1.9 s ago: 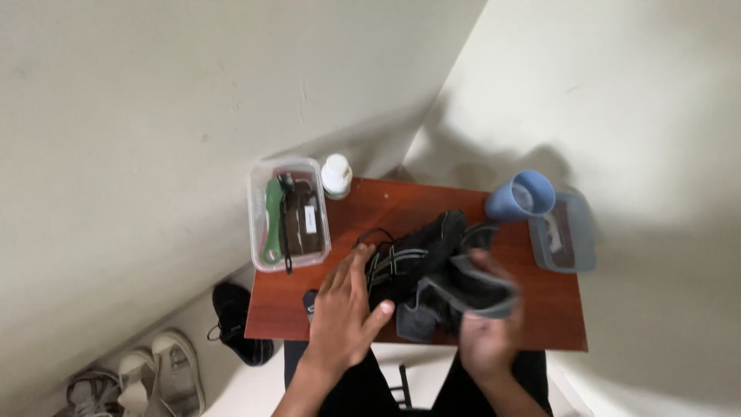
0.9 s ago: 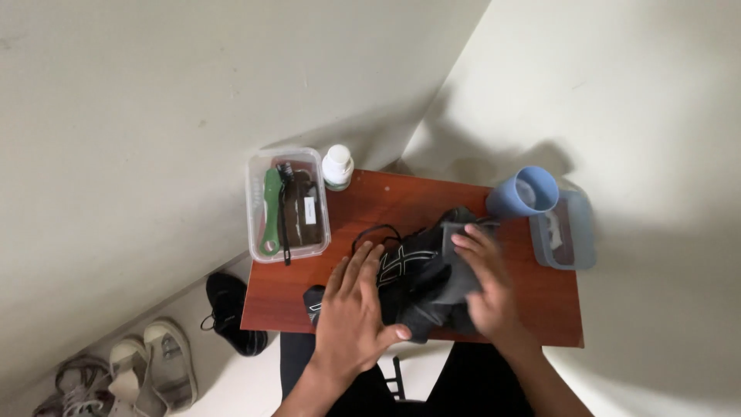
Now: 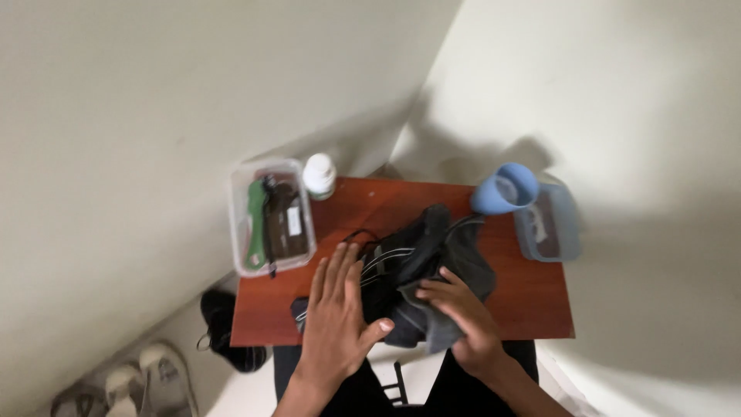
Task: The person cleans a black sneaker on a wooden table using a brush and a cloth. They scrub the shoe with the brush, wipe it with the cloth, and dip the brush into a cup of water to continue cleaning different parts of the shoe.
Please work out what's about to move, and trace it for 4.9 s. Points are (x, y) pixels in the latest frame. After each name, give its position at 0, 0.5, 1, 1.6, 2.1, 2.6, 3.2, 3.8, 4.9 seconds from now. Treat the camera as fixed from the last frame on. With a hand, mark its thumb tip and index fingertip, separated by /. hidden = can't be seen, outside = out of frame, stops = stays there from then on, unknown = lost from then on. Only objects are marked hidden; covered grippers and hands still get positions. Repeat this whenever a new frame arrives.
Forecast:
dark gray cloth: (449, 284) (535, 302) (512, 282) (517, 288) stops
thin black brush: (269, 227) (269, 227) (269, 227) (269, 227) (269, 227) (277, 218) (453, 239) (566, 241) (619, 237)
left hand: (396, 328)/(362, 263) (514, 346)/(534, 317) (500, 304)/(513, 291) (352, 301)/(343, 273) (253, 267)/(250, 255) (286, 278)/(288, 255) (435, 266)/(433, 226) (560, 273)/(565, 253) (514, 276)/(518, 243)
right hand: (458, 347)/(423, 298) (648, 325)/(668, 310) (525, 298)/(520, 277) (404, 275)/(394, 253) (254, 261)/(268, 217) (277, 232)/(281, 222) (468, 271)/(459, 243) (566, 257)/(569, 250) (624, 264)/(608, 254)

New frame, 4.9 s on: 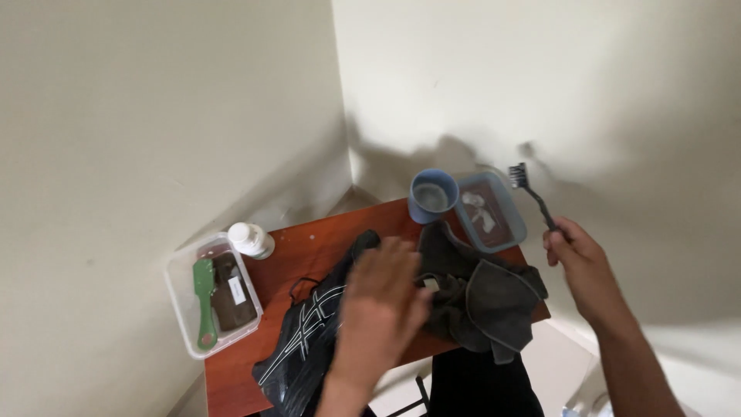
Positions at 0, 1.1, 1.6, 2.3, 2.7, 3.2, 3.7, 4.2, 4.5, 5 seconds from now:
black sneaker with white stripes: (313, 330) (322, 363) (327, 369) stops
thin black brush: (542, 208) (454, 301) (452, 293) (447, 313) (441, 317) (467, 283) (461, 285) (451, 305) (437, 318) (464, 285)
left hand: (425, 290)/(418, 257) (357, 349)/(367, 320) (375, 362)/(374, 326) (383, 373)/(375, 325) (380, 376)/(376, 325) (382, 370)/(374, 324) (378, 375)/(375, 326) (378, 372)/(373, 324) (381, 376)/(376, 324) (386, 379)/(378, 324)
right hand: (553, 234)/(539, 228) (434, 299)/(459, 297) (432, 290)/(459, 288) (415, 314)/(446, 313) (409, 316)/(444, 318) (434, 287)/(466, 293) (432, 284)/(462, 293) (423, 303)/(455, 307) (403, 322)/(437, 323) (437, 286)/(468, 297)

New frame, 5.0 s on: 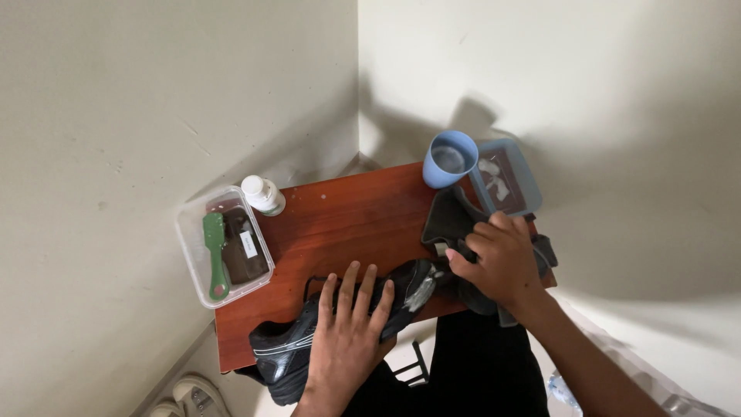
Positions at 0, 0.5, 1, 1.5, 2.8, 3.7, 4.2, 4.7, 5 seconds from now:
thin black brush: (479, 249) (462, 281) (480, 244) (483, 246) (456, 282) (457, 288) (473, 248) (469, 253) (459, 270)
right hand: (452, 249)/(483, 261) (429, 284)/(459, 285) (449, 238)/(477, 247) (453, 237)/(482, 251) (420, 278)/(447, 286) (422, 287)/(446, 293) (445, 243)/(469, 256) (438, 240)/(459, 256) (432, 261)/(453, 275)

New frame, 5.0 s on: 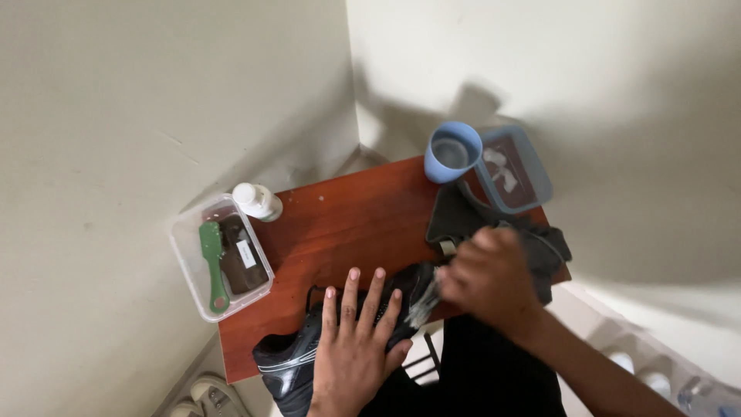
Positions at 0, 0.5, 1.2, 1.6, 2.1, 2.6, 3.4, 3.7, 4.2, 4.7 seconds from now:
thin black brush: (469, 276) (475, 269) (479, 253) (491, 250) (465, 287) (494, 248) (496, 244) (483, 262) (472, 262) (455, 263)
left hand: (410, 346)/(401, 290) (416, 343)/(398, 286) (416, 343)/(397, 285) (420, 342)/(399, 288) (419, 346)/(398, 287) (419, 344)/(395, 287) (417, 338)/(392, 283) (416, 338)/(392, 283) (417, 337)/(391, 281) (416, 337)/(384, 280)
right hand: (440, 266)/(463, 281) (447, 266)/(467, 278) (445, 250)/(464, 265) (454, 248)/(478, 271) (433, 276)/(454, 295) (462, 247)/(482, 265) (466, 243)/(486, 266) (452, 256)/(470, 275) (442, 258)/(459, 271) (423, 270)/(433, 275)

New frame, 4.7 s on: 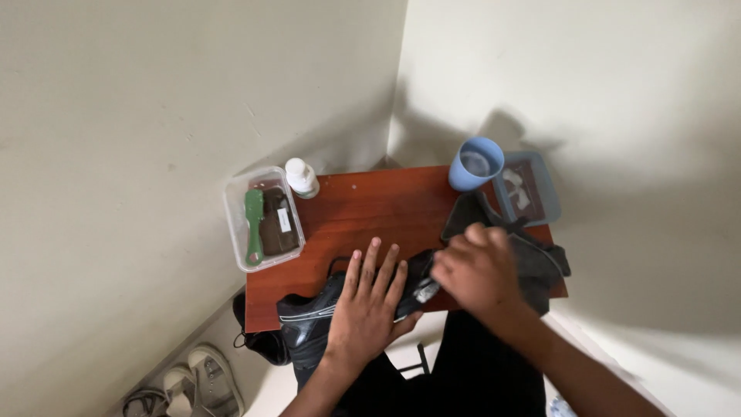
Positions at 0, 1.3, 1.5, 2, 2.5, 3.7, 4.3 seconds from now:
thin black brush: (469, 257) (483, 253) (488, 246) (479, 260) (496, 247) (486, 253) (486, 245)
right hand: (440, 258)/(447, 265) (461, 247)/(477, 267) (468, 238)/(481, 254) (457, 253)/(470, 271) (466, 241)/(480, 265) (461, 245)/(479, 269) (460, 241)/(471, 257)

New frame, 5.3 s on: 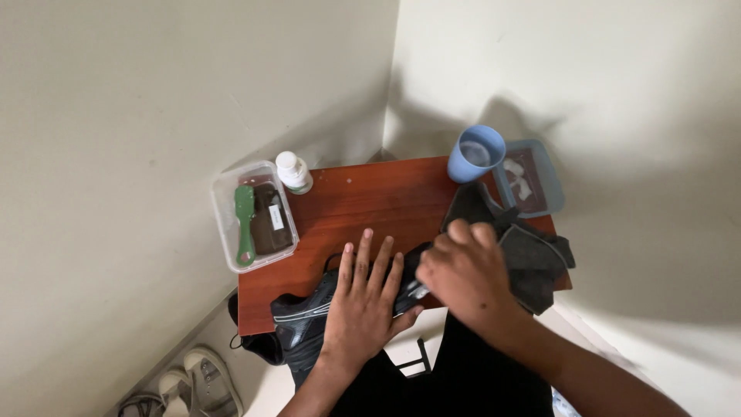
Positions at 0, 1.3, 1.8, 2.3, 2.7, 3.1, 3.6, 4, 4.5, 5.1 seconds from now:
black sneaker with white stripes: (354, 301) (354, 302) (356, 302) (356, 301) (355, 300) (353, 301) (347, 292) stops
thin black brush: (463, 253) (511, 238) (496, 259) (473, 282) (499, 253) (520, 237) (556, 172) (512, 145) (505, 149) (499, 149)
left hand: (427, 309)/(400, 254) (425, 308)/(399, 255) (424, 311)/(400, 255) (423, 310)/(400, 254) (423, 307)/(399, 253) (421, 309)/(397, 254) (421, 299)/(397, 244) (426, 286)/(400, 234) (467, 267)/(446, 221) (496, 255)/(493, 218)
right hand: (430, 259)/(439, 272) (478, 228)/(492, 251) (467, 248)/(479, 270) (444, 272)/(453, 293) (473, 241)/(483, 266) (489, 218)/(501, 247) (533, 162)/(528, 166) (502, 146)/(491, 143) (505, 157)/(501, 152) (492, 209)/(492, 190)

